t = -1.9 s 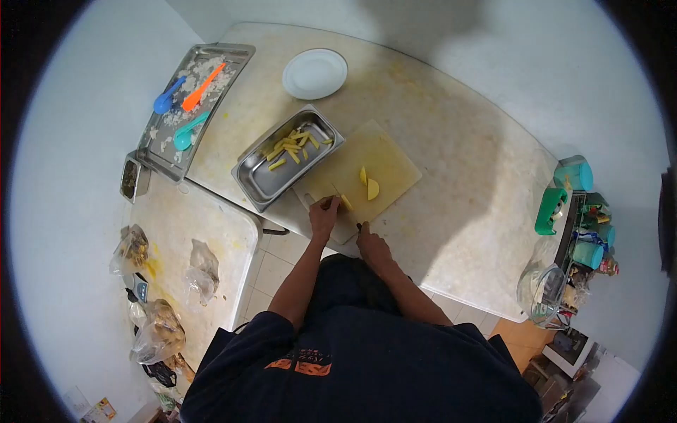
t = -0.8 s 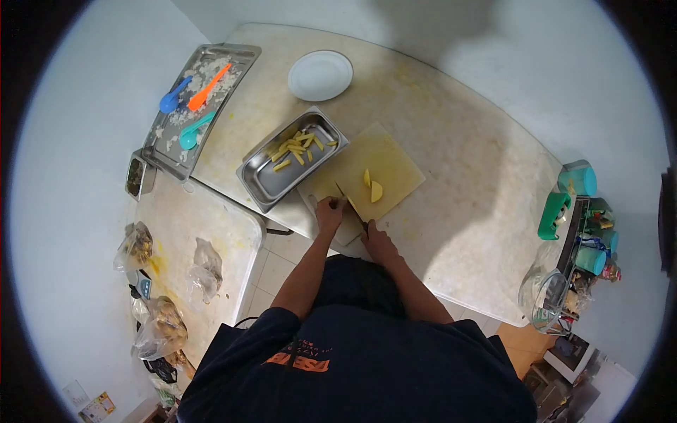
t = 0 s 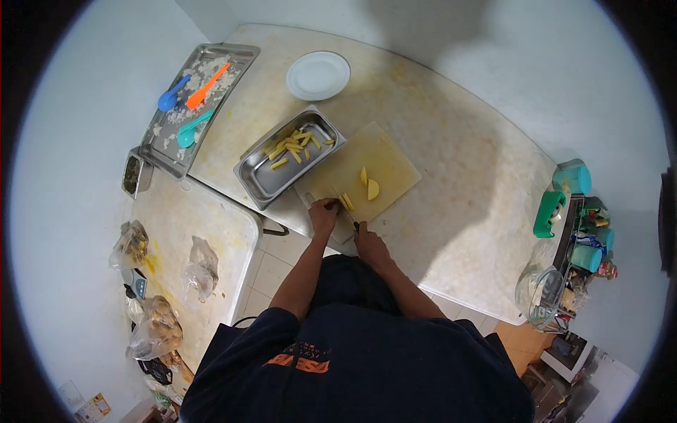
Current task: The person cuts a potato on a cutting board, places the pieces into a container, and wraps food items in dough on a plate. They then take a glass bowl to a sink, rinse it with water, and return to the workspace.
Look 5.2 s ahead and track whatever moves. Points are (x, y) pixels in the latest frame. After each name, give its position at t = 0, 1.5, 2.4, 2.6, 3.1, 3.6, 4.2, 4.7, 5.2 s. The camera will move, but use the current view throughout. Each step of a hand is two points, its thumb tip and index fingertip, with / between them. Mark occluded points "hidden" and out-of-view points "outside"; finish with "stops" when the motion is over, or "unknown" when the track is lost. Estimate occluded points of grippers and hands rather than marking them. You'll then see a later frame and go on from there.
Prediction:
black-handled kitchen knife: (350, 216) (349, 217) (355, 208) (363, 208) (351, 221) (333, 173) (397, 215) (397, 210) (380, 207)
peeled potato slice: (344, 202) (345, 202) (342, 201) (345, 201) (339, 200) (274, 162) hidden hidden hidden
peeled potato slice: (372, 189) (372, 189) (372, 189) (372, 189) (372, 189) (372, 189) (372, 189) (361, 194) (346, 194)
left hand: (336, 204)/(334, 200) (338, 197)/(328, 201) (336, 202)/(337, 202) (330, 202)/(330, 201) (336, 199)/(336, 197) (276, 158)/(272, 156) (362, 185)/(363, 174) (368, 210)/(368, 197) (339, 216)/(338, 206)
right hand: (355, 235)/(363, 230) (352, 234)/(360, 229) (358, 228)/(363, 231) (368, 229)/(374, 231) (355, 234)/(360, 236) (330, 190)/(338, 192) (393, 239)/(397, 239) (393, 233)/(398, 234) (380, 231)/(386, 229)

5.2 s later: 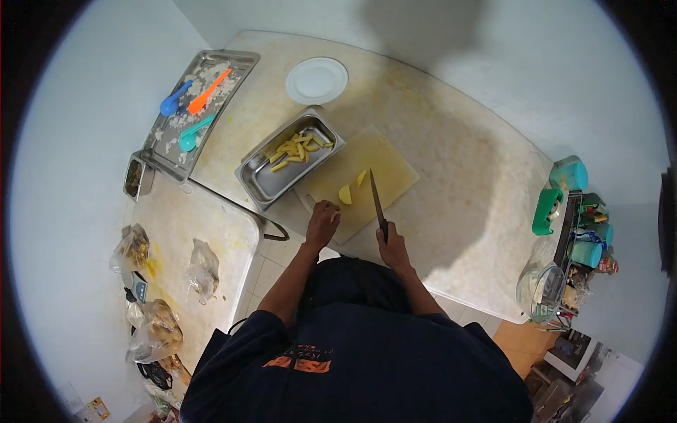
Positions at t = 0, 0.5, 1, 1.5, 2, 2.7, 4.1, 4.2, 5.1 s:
black-handled kitchen knife: (379, 207) (362, 210) (358, 218) stops
left hand: (339, 216)/(338, 207) (352, 207)/(346, 186) (346, 206)/(341, 196) (346, 206)/(342, 196) (345, 206)/(341, 197) (346, 205)/(341, 200) (344, 204)/(340, 199) (345, 204)/(341, 199) (349, 203)/(336, 210)
right hand: (379, 230)/(385, 228) (367, 233)/(374, 229) (362, 238)/(369, 233) stops

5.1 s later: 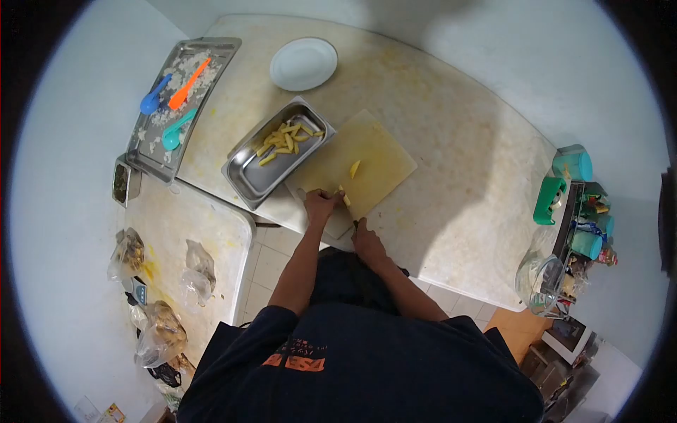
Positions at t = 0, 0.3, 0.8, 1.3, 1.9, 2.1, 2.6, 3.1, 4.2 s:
peeled potato slice: (343, 197) (340, 196) (343, 196) (342, 196) (341, 195) (343, 196) (344, 195) (337, 198) (329, 192)
left hand: (343, 196)/(329, 204) (341, 192)/(330, 196) (335, 198)/(331, 195) (334, 198)/(330, 195) (334, 190)/(330, 197) (341, 195)/(330, 203) (341, 194)/(328, 201) (335, 196)/(332, 194) (332, 193)/(325, 190)

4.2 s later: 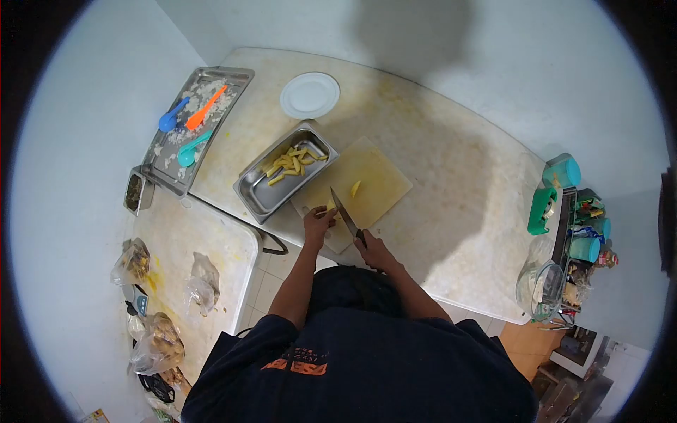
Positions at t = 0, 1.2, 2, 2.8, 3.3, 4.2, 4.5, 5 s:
black-handled kitchen knife: (349, 220) (379, 211) (374, 215) (374, 217) (356, 220) stops
peeled potato slice: (355, 188) (355, 188) (342, 208) (339, 207) (338, 209) (344, 208) stops
left hand: (335, 209)/(328, 208) (352, 194)/(343, 183) (338, 216)/(335, 223) (346, 221)/(343, 212) (339, 214)/(334, 205) (342, 213)/(341, 208) stops
right hand: (355, 241)/(362, 238) (378, 232)/(382, 237) (373, 233)/(378, 237) (374, 236)/(380, 241) (364, 243)/(372, 240) (360, 242)/(367, 234) stops

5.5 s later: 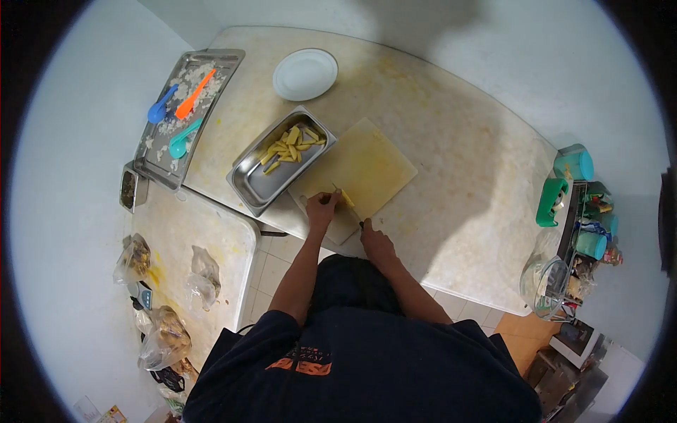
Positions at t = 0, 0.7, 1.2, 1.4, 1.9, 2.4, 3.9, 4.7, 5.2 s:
black-handled kitchen knife: (354, 214) (353, 206) (351, 214) (350, 213) (347, 213) (348, 214) (333, 184) (368, 203) (382, 229)
peeled potato slice: (345, 198) (340, 199) (344, 196) (344, 195) (344, 197) (344, 197) (279, 165) hidden hidden
left hand: (338, 193)/(333, 199) (344, 196)/(334, 196) (336, 198)/(332, 195) (336, 200)/(332, 196) (336, 200)/(332, 197) (336, 201)/(333, 197) (286, 161)/(286, 157) (329, 223)/(324, 210) (342, 240)/(335, 220)
right hand: (363, 232)/(368, 227) (363, 226)/(369, 222) (356, 234)/(363, 228) (355, 234)/(363, 228) (354, 237)/(362, 226) (354, 235)/(360, 229) (332, 197)/(340, 197) (368, 229)/(375, 227) (383, 249)/(391, 249)

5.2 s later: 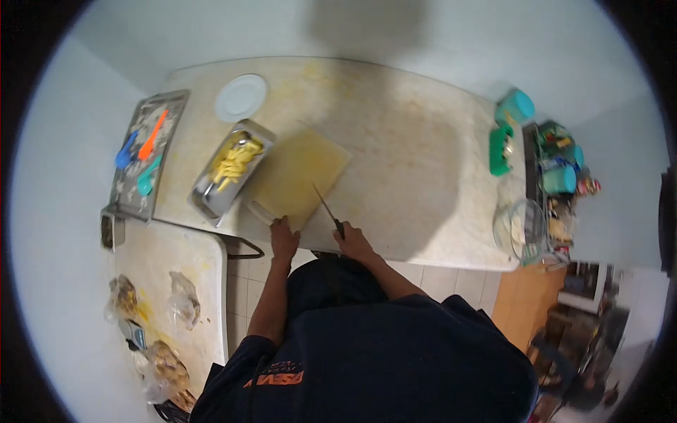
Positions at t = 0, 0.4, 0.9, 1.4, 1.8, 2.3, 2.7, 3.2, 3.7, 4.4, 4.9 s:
black-handled kitchen knife: (332, 216) (357, 220) (344, 225) (337, 209) (316, 200) (314, 188) stops
yellowed plastic cutting board: (297, 181) (309, 183) (317, 204) (312, 194) stops
round white plate: (241, 97) (241, 97) (241, 97) (241, 97) (241, 97) (241, 97) (241, 96) (360, 98) (463, 193) (443, 200) (459, 213)
left hand: (296, 234)/(285, 216) (326, 244)/(318, 230) (330, 263)/(324, 253) (322, 262)/(305, 259) (291, 246)/(291, 248) (274, 231)/(263, 224) (276, 227)/(265, 220) (279, 228)/(267, 221) (442, 188)/(434, 173) (428, 197)/(420, 204) (443, 206)/(436, 216)
right hand: (334, 231)/(343, 230) (361, 238)/(370, 236) (352, 245)/(358, 239) (343, 237)/(348, 216) (321, 208)/(323, 193) (261, 110)/(264, 111) (260, 102)/(268, 97) (394, 119)/(399, 115) (484, 202)/(486, 191) (497, 210)/(499, 200) (524, 232)/(526, 235)

